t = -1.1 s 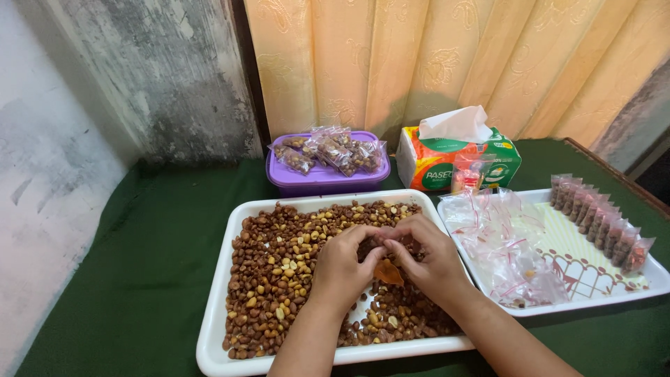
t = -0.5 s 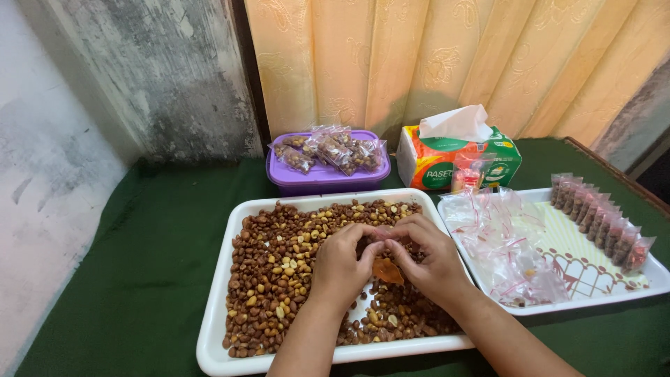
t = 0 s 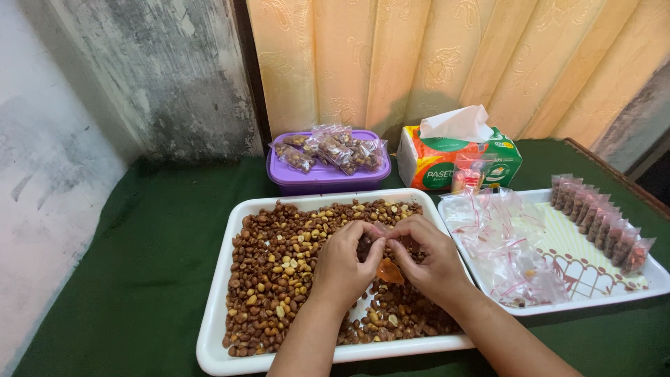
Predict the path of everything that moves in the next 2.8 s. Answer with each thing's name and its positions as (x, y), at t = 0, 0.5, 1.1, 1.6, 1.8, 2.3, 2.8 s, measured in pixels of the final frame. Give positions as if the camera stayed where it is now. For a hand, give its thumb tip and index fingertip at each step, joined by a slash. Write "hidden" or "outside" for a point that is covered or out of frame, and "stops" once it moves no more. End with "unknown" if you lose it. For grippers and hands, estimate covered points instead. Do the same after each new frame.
left hand: (384, 240)/(379, 238) (383, 246)/(379, 242) (389, 243)/(386, 233) (379, 244)/(383, 235) (380, 246)/(382, 231) stops

